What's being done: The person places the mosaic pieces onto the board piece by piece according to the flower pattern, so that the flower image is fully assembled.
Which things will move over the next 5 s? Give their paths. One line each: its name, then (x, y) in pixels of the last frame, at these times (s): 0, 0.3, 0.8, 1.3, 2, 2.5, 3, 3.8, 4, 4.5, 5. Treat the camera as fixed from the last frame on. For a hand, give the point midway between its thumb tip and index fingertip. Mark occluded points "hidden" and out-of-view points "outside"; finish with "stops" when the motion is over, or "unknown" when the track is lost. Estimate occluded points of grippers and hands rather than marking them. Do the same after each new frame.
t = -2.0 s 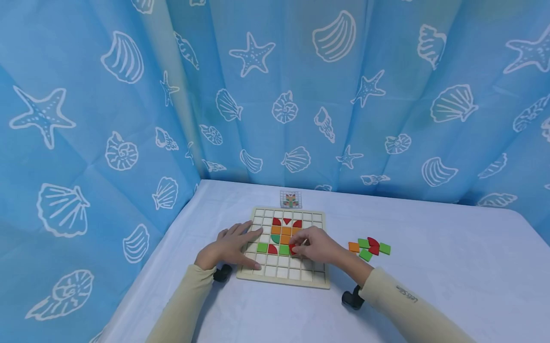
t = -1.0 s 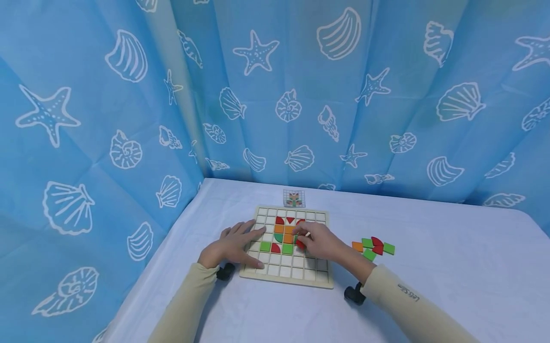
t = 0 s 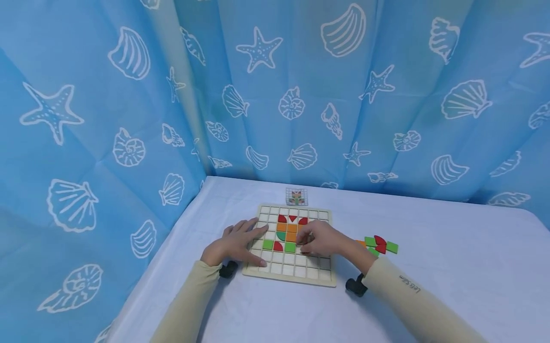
green square tile: (392, 247) (392, 247) (392, 247) (392, 247) (392, 247) (392, 247) (392, 247) (394, 248) (396, 243) (394, 221) (379, 219)
right hand: (301, 245) (303, 246) (302, 245) (302, 246) (310, 232) (345, 229) (384, 237) (387, 245) (389, 242) (388, 220) (376, 217)

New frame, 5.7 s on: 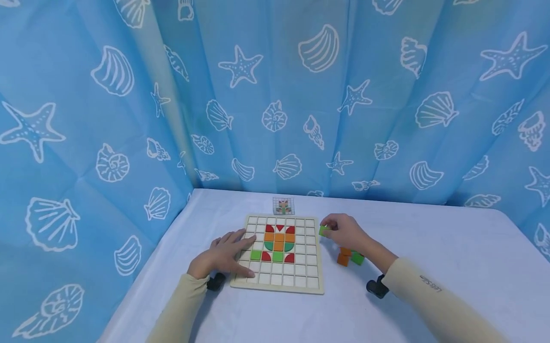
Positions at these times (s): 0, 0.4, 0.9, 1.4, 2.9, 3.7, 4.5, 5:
green square tile: (324, 232) (306, 247) (301, 258) stops
green square tile: (355, 246) (355, 246) (355, 246) (355, 246) (355, 246) (351, 238) (347, 228) (315, 238)
right hand: (324, 227) (308, 240) (303, 251) (301, 253) (350, 240) (349, 237) (345, 229) (314, 233)

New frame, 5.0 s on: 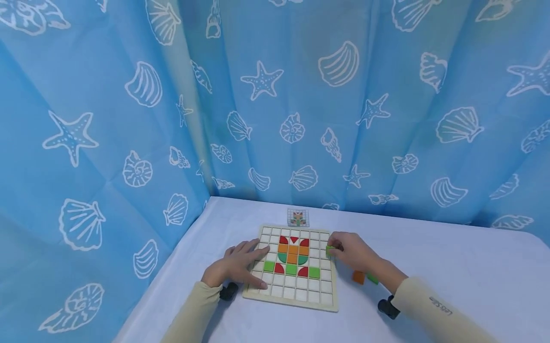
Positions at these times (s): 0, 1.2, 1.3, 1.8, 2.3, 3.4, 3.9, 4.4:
green square tile: (330, 251) (290, 275) (290, 276) stops
right hand: (329, 245) (292, 269) (292, 270) (292, 274) (292, 273) (356, 255) (361, 262) (358, 261)

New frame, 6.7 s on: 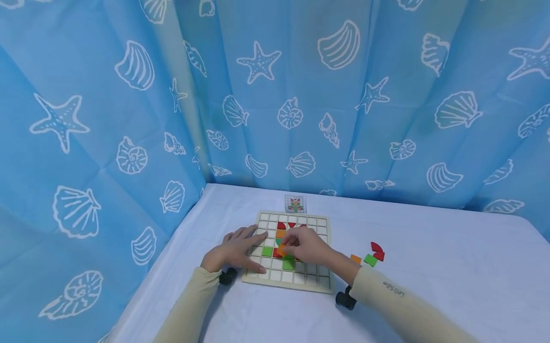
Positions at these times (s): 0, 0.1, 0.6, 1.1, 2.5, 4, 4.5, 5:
orange square tile: (282, 251) (278, 253) (277, 261) stops
right hand: (286, 245) (282, 248) (280, 256) (280, 259) (302, 245) (366, 239) (373, 243) (373, 242)

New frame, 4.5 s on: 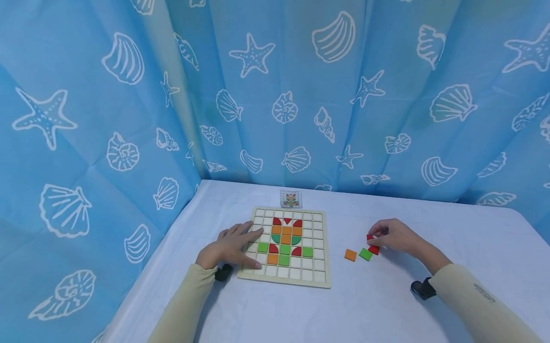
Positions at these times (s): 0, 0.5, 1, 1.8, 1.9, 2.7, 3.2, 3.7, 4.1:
red quarter-circle tile: (370, 237) (370, 235) (366, 231) (362, 236) (362, 237) (299, 231) (268, 248) (260, 254) (262, 257)
right hand: (368, 238) (368, 236) (364, 232) (361, 232) (360, 233) (300, 231) (272, 245) (266, 251) (266, 253)

